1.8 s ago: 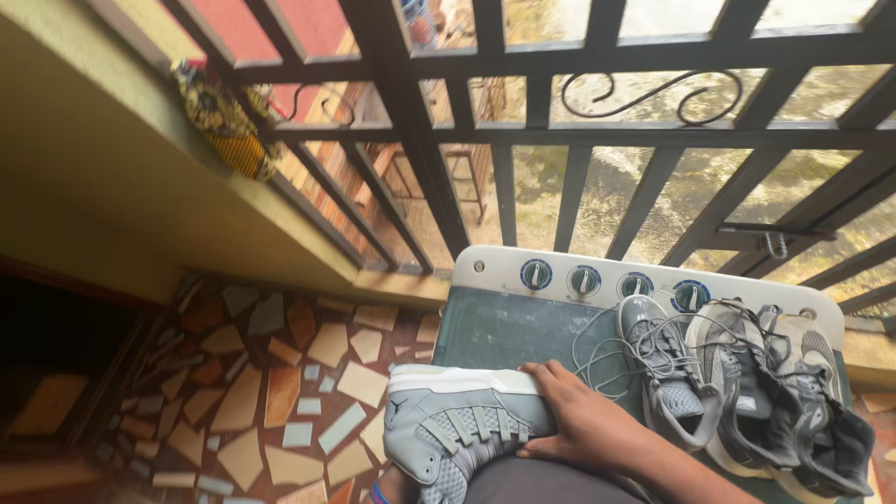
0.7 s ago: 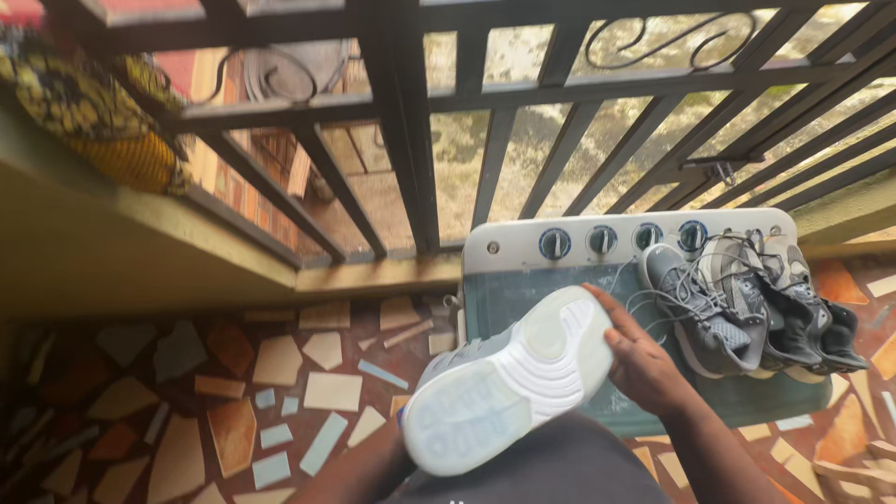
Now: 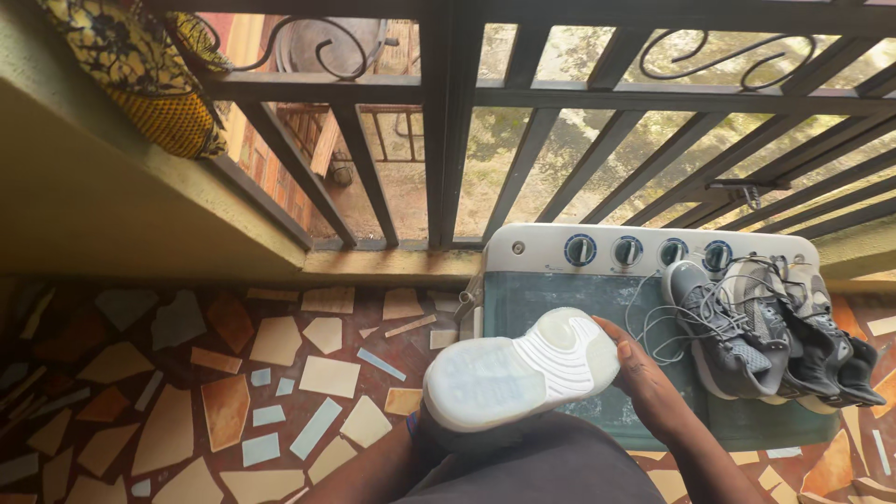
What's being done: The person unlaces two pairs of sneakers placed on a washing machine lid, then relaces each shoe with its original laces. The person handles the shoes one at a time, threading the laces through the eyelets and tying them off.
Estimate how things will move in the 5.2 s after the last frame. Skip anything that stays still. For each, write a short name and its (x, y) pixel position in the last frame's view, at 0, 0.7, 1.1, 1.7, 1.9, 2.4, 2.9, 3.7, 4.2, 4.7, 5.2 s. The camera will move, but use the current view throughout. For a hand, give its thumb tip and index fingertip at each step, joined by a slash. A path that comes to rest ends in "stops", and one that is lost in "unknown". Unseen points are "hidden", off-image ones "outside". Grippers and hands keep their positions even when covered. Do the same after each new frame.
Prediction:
gray high-top sneaker with white sole: (515, 375) (501, 370) (539, 374) (579, 391) (595, 390) (600, 341) (579, 343) stops
gray shoelace: (652, 325) (652, 325) (652, 325) (652, 325) (652, 325) (652, 325) (652, 325) (652, 325) (686, 337) (647, 332) (617, 350)
left hand: (490, 368)/(520, 369) (487, 368)/(516, 369) (513, 369)/(540, 372) (567, 398)/(569, 398) (571, 396)/(565, 392) (572, 375)/(575, 366) (528, 387)/(495, 357) (541, 397)/(517, 373) (640, 379)/(626, 329) (555, 314)/(560, 307) (516, 365)/(523, 365)
right hand: (625, 341)/(593, 324) (573, 385)/(577, 343) (614, 399)/(622, 348) (605, 364)/(597, 366) (610, 353)/(597, 357) (587, 314)/(584, 283) (591, 379)/(576, 340) (612, 374)/(604, 359) (690, 337)/(693, 328) (738, 353)/(732, 337) (632, 372)/(627, 332)

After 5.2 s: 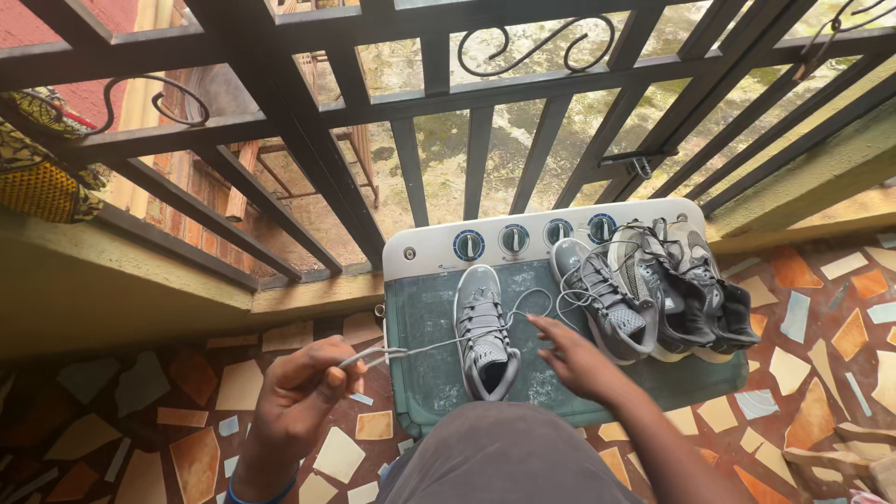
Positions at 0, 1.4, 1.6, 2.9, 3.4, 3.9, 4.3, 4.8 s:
gray high-top sneaker with white sole: (484, 333) (484, 333) (484, 333) (484, 333) (484, 333) (484, 342) (460, 350) (469, 346)
gray shoelace: (455, 340) (464, 370) (470, 413) (466, 395) (485, 262) (512, 305) (516, 296) (530, 291)
left hand: (343, 371)/(362, 370) (433, 384)/(450, 386) (311, 378)/(337, 376) (72, 392)/(87, 390) (83, 291)/(97, 294) (457, 352)/(457, 357) (447, 336)/(439, 341) (481, 315)/(479, 331)
right hand: (544, 357)/(534, 319) (475, 430)/(447, 395) (498, 423)/(492, 413) unknown

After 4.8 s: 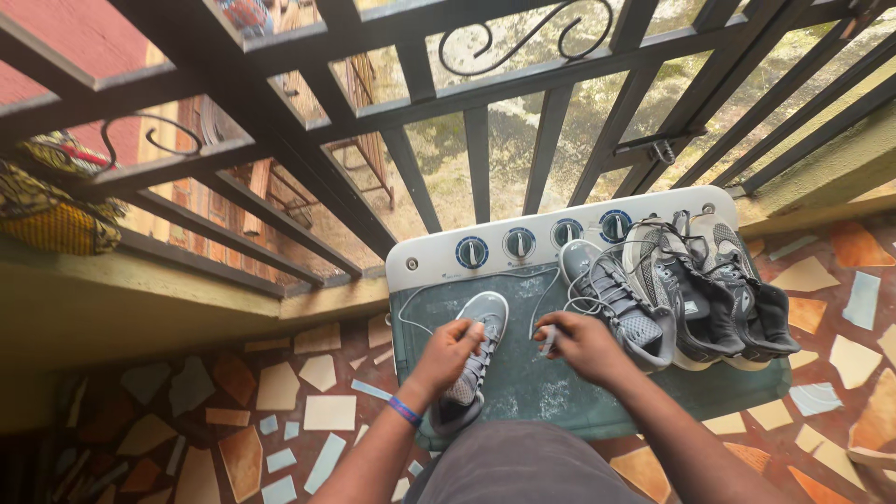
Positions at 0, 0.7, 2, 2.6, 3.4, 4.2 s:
gray high-top sneaker with white sole: (468, 361) (472, 372) (474, 355) (471, 355) (477, 338) (470, 348)
gray shoelace: (538, 297) (524, 279) (490, 269) (491, 268) (494, 265) (491, 334)
left hand: (481, 327)/(482, 342) (503, 327)/(494, 324) (494, 340)/(486, 327) (477, 336)/(471, 327) (499, 342)/(492, 337) (490, 373)/(481, 369)
right hand: (548, 334)/(538, 328) (507, 336)/(498, 328) (509, 325)/(503, 324) (516, 327)/(498, 325) (508, 331)/(497, 316) (532, 359)/(523, 353)

